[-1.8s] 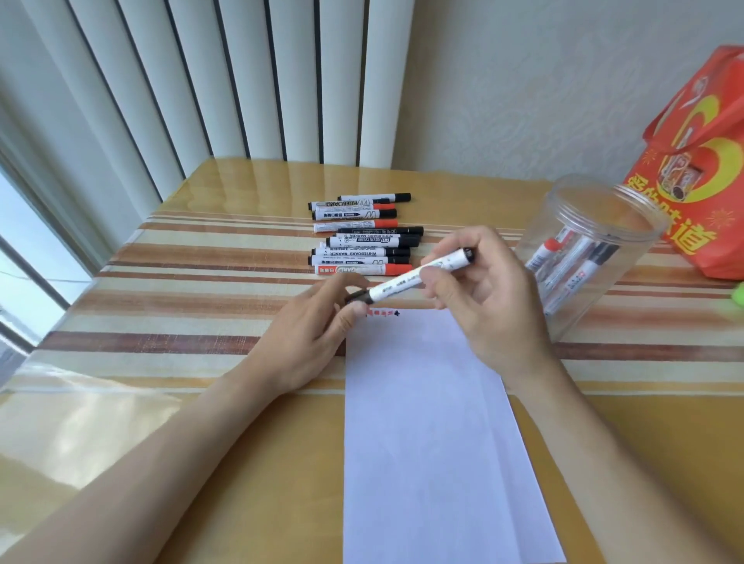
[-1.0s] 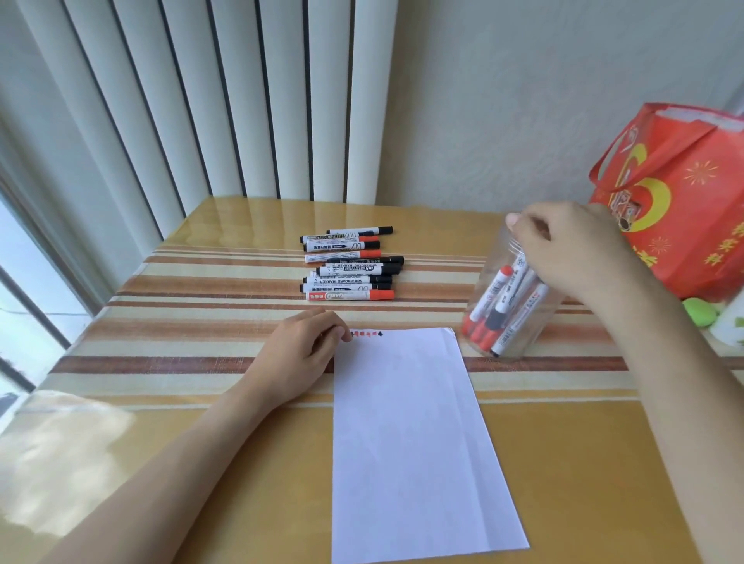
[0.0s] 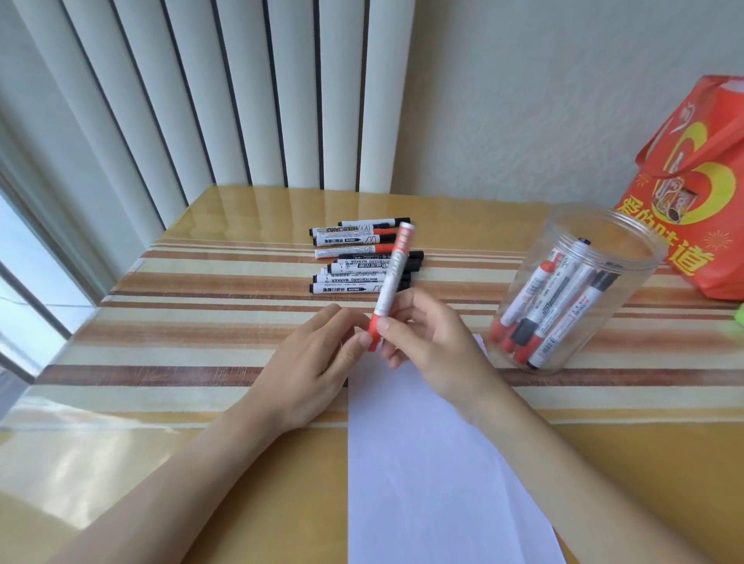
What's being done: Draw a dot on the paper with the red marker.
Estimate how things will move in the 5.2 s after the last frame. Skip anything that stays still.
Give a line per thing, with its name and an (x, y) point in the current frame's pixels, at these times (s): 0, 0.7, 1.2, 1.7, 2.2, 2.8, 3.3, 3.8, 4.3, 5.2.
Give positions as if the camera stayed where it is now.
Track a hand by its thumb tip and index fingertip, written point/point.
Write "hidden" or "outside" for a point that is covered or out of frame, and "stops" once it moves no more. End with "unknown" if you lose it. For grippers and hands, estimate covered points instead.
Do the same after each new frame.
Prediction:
white marker with red tip: (389, 285) (394, 347) (392, 347) (436, 334) (460, 330) (454, 321) (459, 325) stops
red marker cap: (374, 334) (373, 344) (375, 342) (326, 325) (333, 329) stops
left hand: (368, 331)/(372, 337) (368, 335)/(367, 346) (368, 332)/(367, 340) (322, 326)/(324, 319) (377, 363)/(369, 313) (379, 374)/(373, 329) (379, 374)/(379, 327) stops
right hand: (379, 324)/(381, 322) (382, 351)/(381, 342) (373, 347)/(384, 344) (432, 307)/(428, 287) (423, 311)/(421, 308) (419, 316)/(425, 318) (419, 329)/(433, 335) stops

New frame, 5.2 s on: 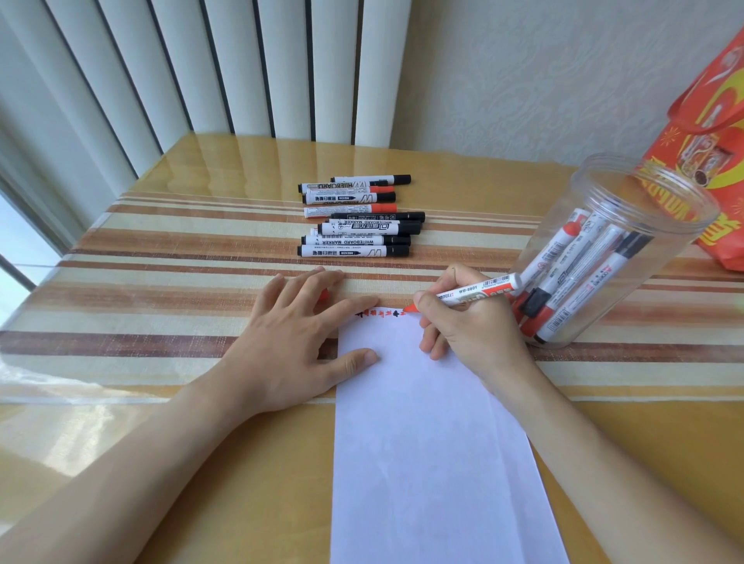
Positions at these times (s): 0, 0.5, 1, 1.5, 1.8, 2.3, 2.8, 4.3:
white marker with red tip: (464, 295) (472, 293) (446, 301) (405, 303) (405, 317) (407, 310) (696, 114) (549, 263)
red marker cap: (323, 298) (314, 294) (350, 300) (356, 307) (355, 315) (358, 314) (613, 147) (523, 300)
clear plastic jar: (606, 251) (606, 251) (606, 251) (606, 251) (606, 251) (606, 251) (606, 251) (584, 256)
left hand: (374, 347)/(376, 294) (302, 312)/(312, 247) (346, 301)/(349, 299) (353, 308)/(357, 300) (343, 313)/(363, 307) (350, 311)/(368, 303) (382, 375)/(393, 358) (376, 377)/(403, 350)
right hand: (422, 296)/(435, 302) (430, 296)/(442, 303) (424, 288)/(405, 292) (427, 271)/(400, 289) (391, 333)/(391, 313) (411, 304)/(403, 297) outside (568, 184)/(623, 220)

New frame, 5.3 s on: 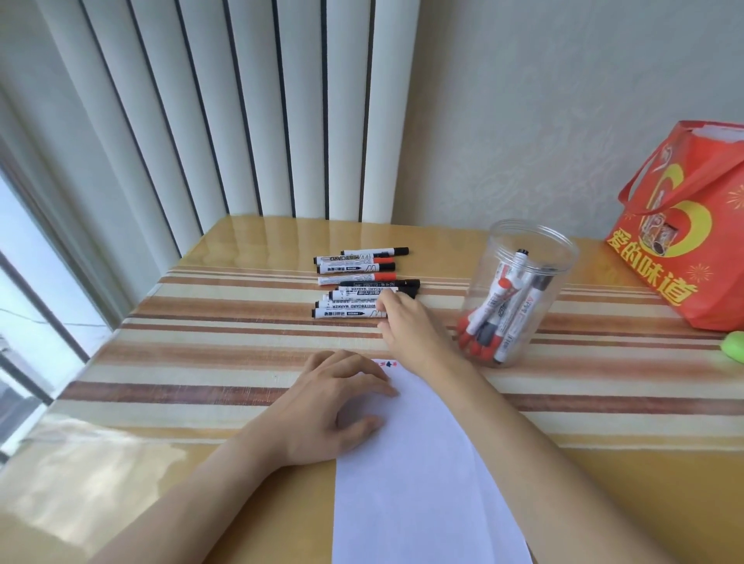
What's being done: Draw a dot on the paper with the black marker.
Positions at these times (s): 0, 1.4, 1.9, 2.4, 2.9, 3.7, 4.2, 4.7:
black-tipped whiteboard marker: (352, 313) (406, 348) (378, 368) (388, 362) (398, 355) (449, 352) (438, 345) (436, 350)
black marker cap: hidden (356, 355) (362, 366) (365, 370) (343, 346) stops
white sheet of paper: (415, 467) (415, 467) (415, 467) (415, 467) (415, 467) (411, 471) (401, 474) (403, 480)
left hand: (377, 416)/(396, 390) (362, 353)/(363, 365) (363, 356)/(355, 379) (365, 358)/(354, 381) (345, 344)/(344, 353) (371, 387)/(368, 339) (375, 388)/(372, 370) (374, 387)/(373, 372)
right hand: (387, 320)/(384, 313) (412, 347)/(418, 346) (365, 372)/(373, 369) (368, 378)/(376, 375) (384, 355)/(401, 349) (415, 336)/(411, 339) (402, 350)/(413, 352) (403, 359)/(414, 359)

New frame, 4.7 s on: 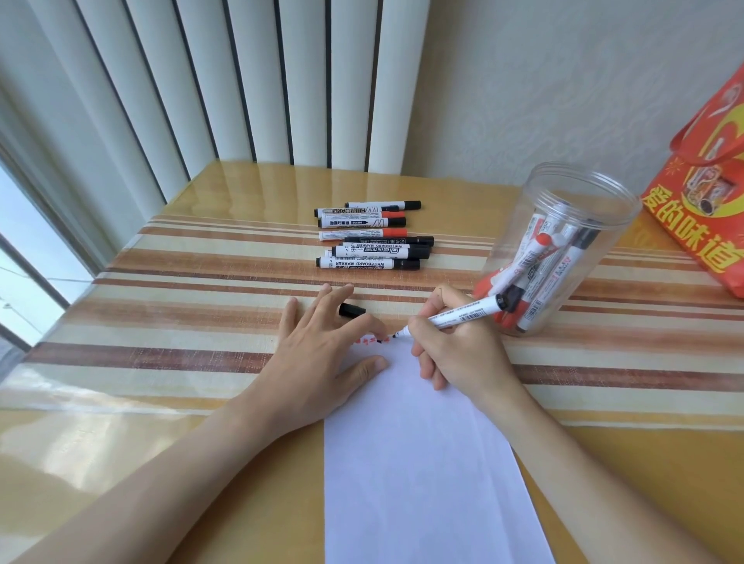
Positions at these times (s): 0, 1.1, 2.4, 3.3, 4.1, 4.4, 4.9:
black-tipped whiteboard marker: (456, 316) (455, 316) (442, 315) (411, 327) (713, 109) (599, 180) (538, 232)
black marker cap: (351, 310) (351, 310) (374, 323) (358, 323) (577, 120) (544, 227) (495, 270)
left hand: (384, 356)/(382, 338) (385, 357)/(383, 338) (359, 330)/(372, 320) (353, 321)/(364, 322) (373, 317)/(379, 293) (369, 317)/(380, 305) (362, 317)/(377, 314)
right hand: (416, 325)/(429, 326) (418, 325)/(427, 327) (398, 322)/(408, 319) (402, 338)/(410, 325) outside (626, 144)/(617, 127) (541, 167)/(588, 125)

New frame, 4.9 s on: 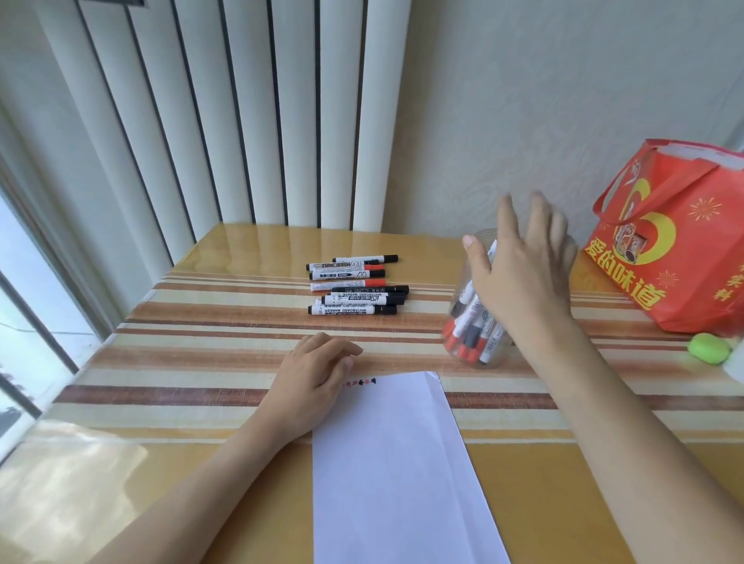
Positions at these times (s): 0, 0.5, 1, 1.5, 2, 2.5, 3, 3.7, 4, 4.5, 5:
black-tipped whiteboard marker: (352, 309) (354, 303) (384, 331) (405, 341) (387, 364) (371, 373) (396, 339) (426, 337) (426, 348) (428, 357) (432, 355)
black marker cap: (386, 309) (374, 338) (361, 373) (364, 359) (359, 362) (345, 356) (332, 350) (348, 346) stops
white marker with black cap: (363, 299) (347, 314) (353, 325) stops
white sheet of paper: (394, 478) (394, 478) (394, 478) (394, 478) (394, 478) (394, 478) (394, 478) (394, 478) (394, 478) (383, 473) (389, 462)
left hand: (347, 354)/(360, 353) (345, 355)/(356, 356) (348, 355)/(363, 335) (358, 357)/(357, 367) (351, 356)/(354, 366) (359, 356)/(346, 376) (338, 350)/(337, 350) (365, 398)/(353, 330) (365, 398)/(352, 328) (362, 395)/(366, 334) (366, 395)/(362, 345)
right hand: (477, 235)/(510, 205) (385, 302)/(374, 291) (371, 344)/(370, 346) (390, 335)/(383, 344) (378, 368)/(383, 365) (352, 372)/(378, 375) (402, 340)/(403, 353) (402, 338)/(402, 342) (410, 351)/(395, 352) (393, 360)/(402, 360) (398, 357)/(404, 359)

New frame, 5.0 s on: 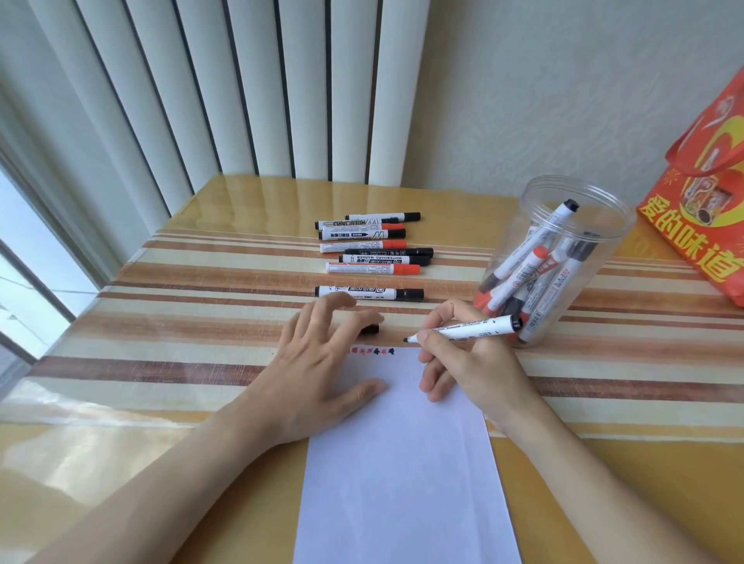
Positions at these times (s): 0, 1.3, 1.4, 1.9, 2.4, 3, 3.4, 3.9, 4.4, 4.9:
left hand: (384, 378)/(380, 318) (423, 462)/(408, 373) (422, 462)/(407, 376) (408, 438)/(413, 375) (404, 441)/(415, 379) (406, 446)/(420, 381) (407, 443)/(420, 377) (407, 443)/(418, 378) (408, 442)/(419, 378) (405, 425)/(418, 375)
right hand: (422, 333)/(429, 335) (428, 326)/(437, 330) (428, 328)/(437, 331) (425, 330)/(436, 328) (425, 325)/(446, 333) (422, 324)/(438, 332) (421, 326)/(438, 334) (426, 325)/(440, 333) (425, 324)/(439, 332) (431, 322)/(444, 330)

